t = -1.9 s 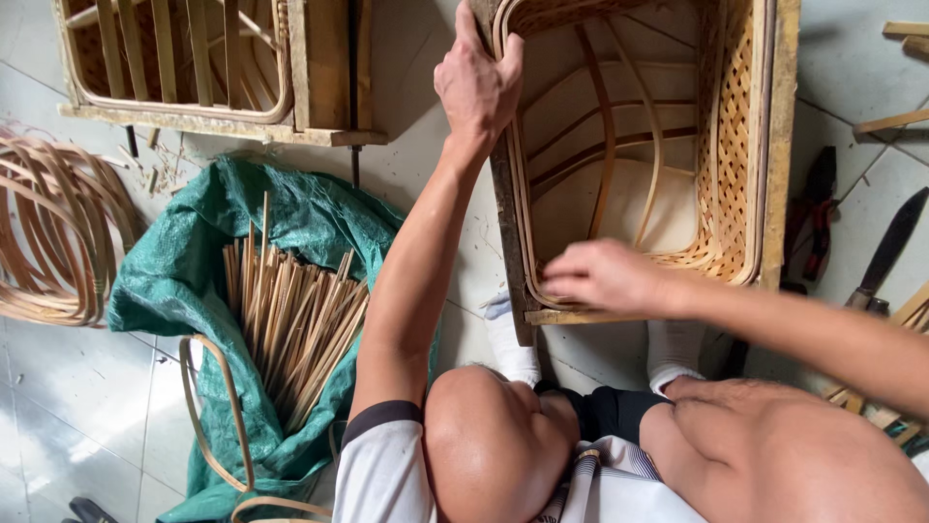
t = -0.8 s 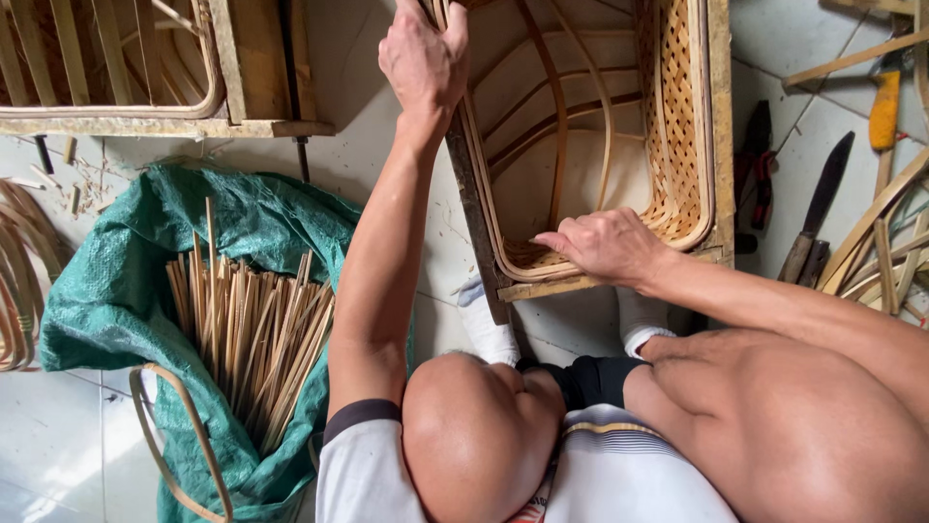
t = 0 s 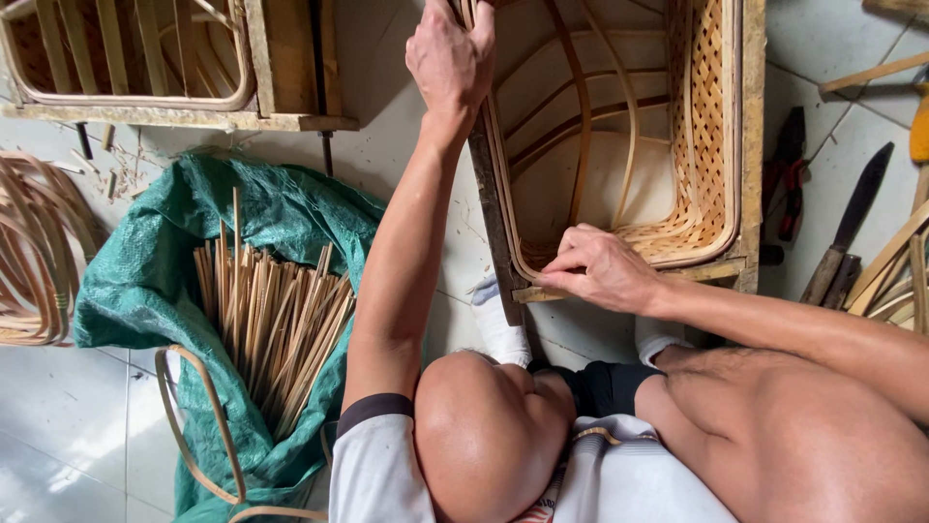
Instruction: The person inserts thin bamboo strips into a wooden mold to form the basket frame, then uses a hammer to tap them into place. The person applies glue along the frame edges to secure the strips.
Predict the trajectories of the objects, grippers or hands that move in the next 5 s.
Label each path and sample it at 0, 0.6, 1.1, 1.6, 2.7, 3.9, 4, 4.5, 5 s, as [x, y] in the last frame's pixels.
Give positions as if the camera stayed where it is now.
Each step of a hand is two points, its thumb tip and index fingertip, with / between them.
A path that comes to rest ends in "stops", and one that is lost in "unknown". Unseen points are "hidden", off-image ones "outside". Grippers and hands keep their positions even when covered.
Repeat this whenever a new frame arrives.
wooden mold with woven basket: [610, 109] [614, 111] [605, 104] [609, 103] [631, 125] [617, 123] [619, 122] [613, 116] [603, 112]
pruning shears with yellow and black handles: [922, 105] [922, 105] [922, 105] [922, 105] [922, 105] [922, 105] [922, 105] outside outside
long thin bamboo strip: [883, 70] [883, 70] [883, 70] [883, 70] [883, 70] outside outside outside outside
left hand: [479, 0]/[458, 10] [481, 9]/outside [479, 7]/outside [479, 6]/outside outside outside outside outside outside
right hand: [551, 283]/[550, 275] outside outside outside outside [923, 127]/[922, 141] outside [854, 166]/[921, 143] [832, 220]/[837, 184]

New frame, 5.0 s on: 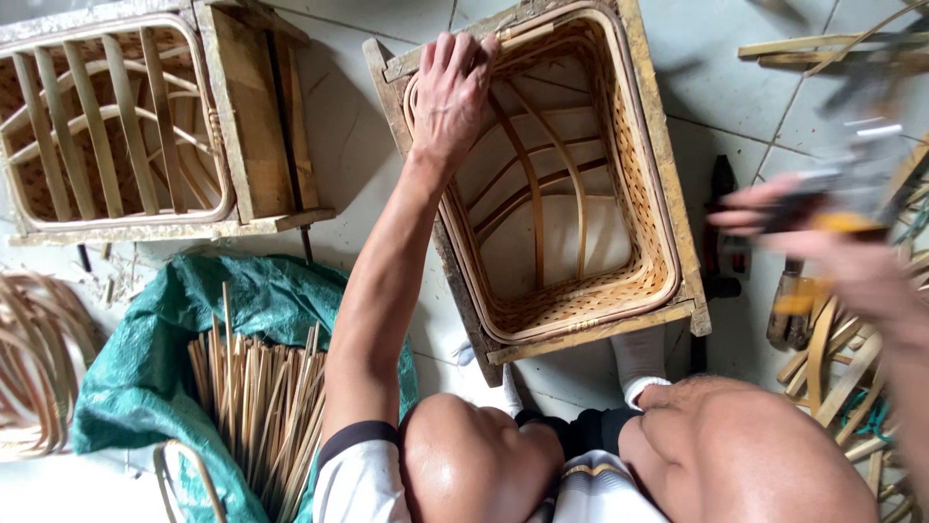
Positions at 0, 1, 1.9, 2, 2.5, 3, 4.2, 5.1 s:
wooden mold with woven basket: [540, 177] [535, 184] [545, 179] [549, 177] [551, 171] [544, 183] [554, 171] [542, 196]
pruning shears with yellow and black handles: [849, 182] [537, 118] [610, 104] [736, 106] [732, 80] stops
left hand: [481, 74]/[492, 32] [485, 77]/[499, 34] [473, 71]/[504, 32] [474, 73]/[512, 22] [518, 63]/[515, 44] [512, 77]/[504, 40] [517, 81]/[520, 60] [512, 90]/[500, 87]
right hand: [765, 247]/[762, 213] [520, 158]/[548, 131] [581, 143]/[585, 146] [687, 125]/[698, 110] [708, 99]/[764, 44] [515, 38]/[526, 56] [528, 53]/[544, 49] [593, 60]/[620, 42]

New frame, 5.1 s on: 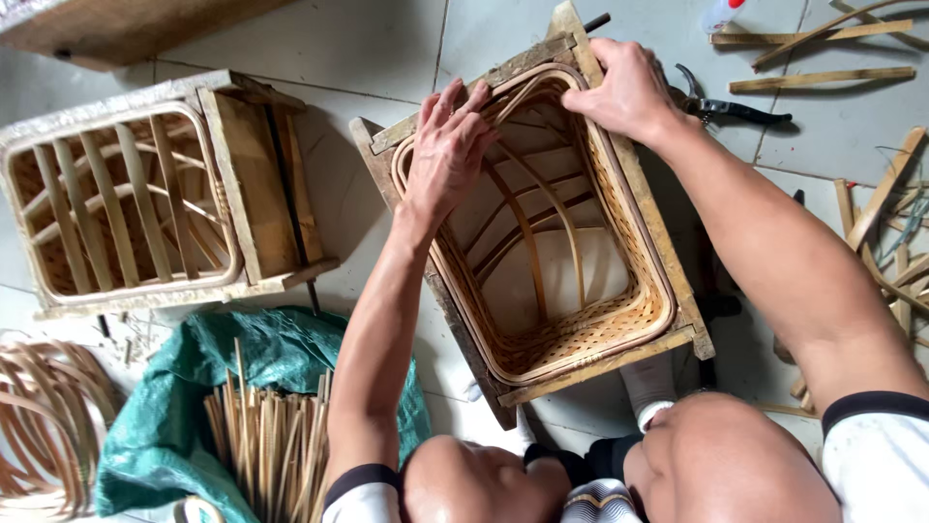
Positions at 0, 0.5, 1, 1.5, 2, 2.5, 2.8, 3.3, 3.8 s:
wooden mold with woven basket: [534, 225] [526, 226] [524, 228] [522, 224] [520, 231] [515, 226] stops
dark hammer: [714, 320] [714, 320] [714, 320] [714, 320] [714, 320] [760, 312] [745, 180] [491, 55] [716, 214]
left hand: [494, 129]/[482, 127] [474, 146]/[461, 144] [474, 145]/[462, 145] [464, 146]/[452, 146] stops
right hand: [569, 92]/[594, 73] [520, 70]/[510, 86] [518, 59]/[534, 82] [766, 162]/[775, 149] [777, 288]/[789, 289] [763, 341]/[772, 336] [762, 216]/[763, 225] [529, 67]/[542, 66] [741, 243]/[755, 226]

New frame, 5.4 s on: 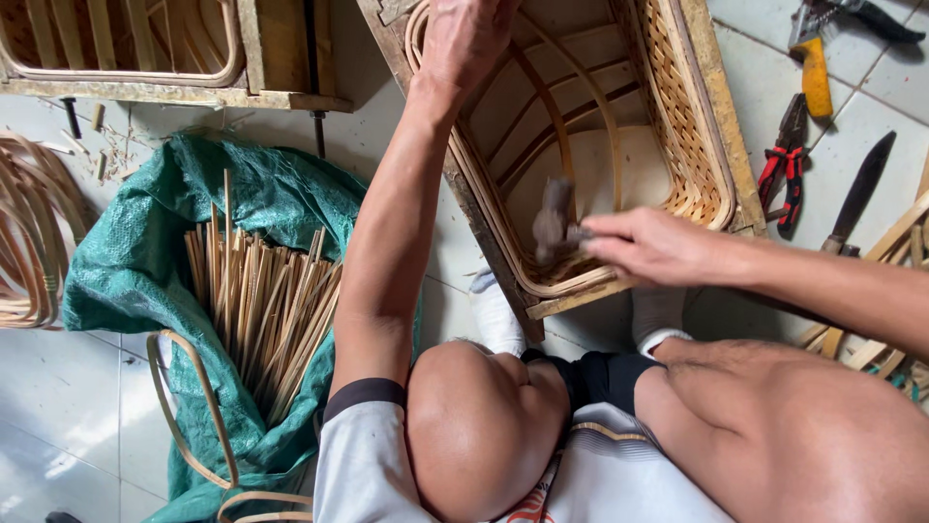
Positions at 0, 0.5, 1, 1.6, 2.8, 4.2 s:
wooden mold with woven basket: hidden hidden [569, 116] [572, 114] [587, 118] [597, 116]
dark hammer: [569, 230] [699, 177] [699, 286] [786, 255] [740, 325] [740, 325]
right hand: [587, 258]/[583, 264] [708, 242]/[698, 200] [715, 305]/[701, 262] [791, 287]/[802, 255] [749, 235]/[752, 194] [478, 173]/[477, 159]

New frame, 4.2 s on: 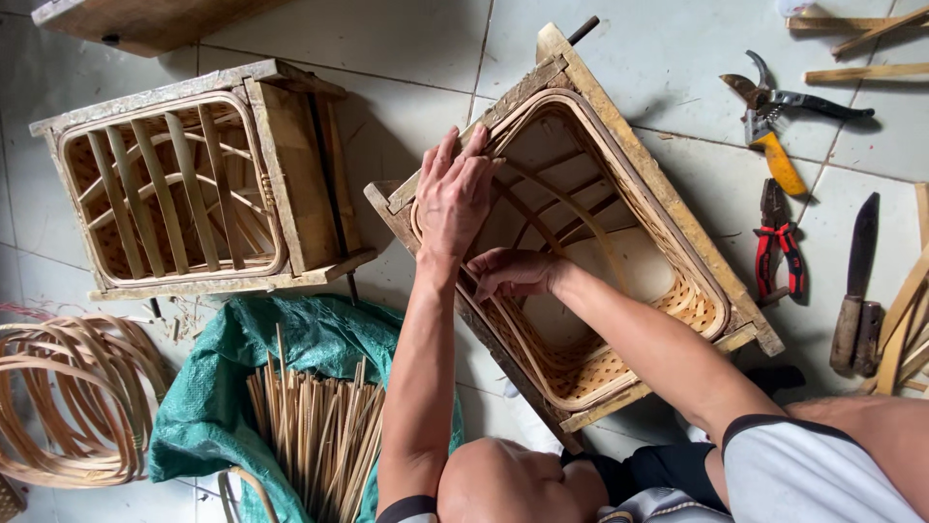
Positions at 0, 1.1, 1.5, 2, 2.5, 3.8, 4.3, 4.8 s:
wooden mold with woven basket: [569, 247] [572, 272] [571, 271] [574, 267] [559, 272] stops
long thin bamboo strip: [885, 29] hidden hidden hidden [916, 103] [639, 260] [636, 268] [643, 262]
left hand: [497, 165]/[484, 165] [501, 178]/[487, 149] [493, 174]/[486, 150] [491, 163]/[486, 140] [488, 173]/[491, 148] [481, 168]/[480, 148] stops
right hand: [479, 298]/[476, 287] [635, 206]/[607, 190] [627, 209]/[604, 196] [582, 186]/[572, 163] [927, 107]/outside [557, 142]/[543, 153] [536, 161]/[522, 152] [549, 160]/[540, 154]

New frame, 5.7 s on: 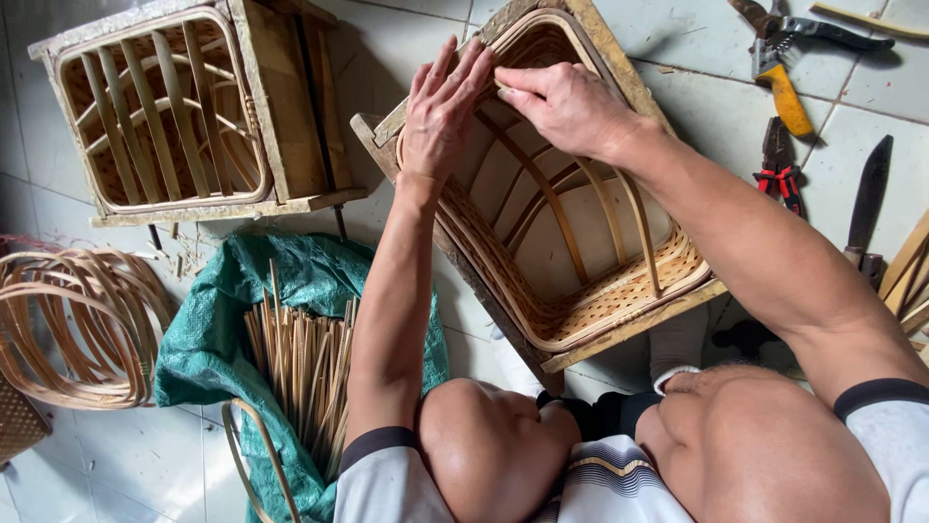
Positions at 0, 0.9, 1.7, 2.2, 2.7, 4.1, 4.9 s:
wooden mold with woven basket: [555, 186] [571, 191] [528, 203] [547, 209] [573, 198] [541, 199] [539, 218]
dark hammer: [746, 340] [746, 340] [746, 340] [824, 389] hidden [400, 216] [383, 149]
long thin bamboo strip: [621, 171] [580, 154] stops
left hand: [468, 94]/[488, 48] [463, 122]/[423, 108] [422, 260]/[402, 276] [434, 278]/[408, 286] [451, 264]/[411, 266] [432, 248]/[356, 228] [423, 236]/[382, 221]
right hand: [506, 94]/[498, 72] [718, 337]/[726, 297] [803, 244]/[833, 214] [778, 516]/[745, 472] [722, 275]/[714, 267] [418, 249]/[421, 226] [391, 167]/[392, 152]

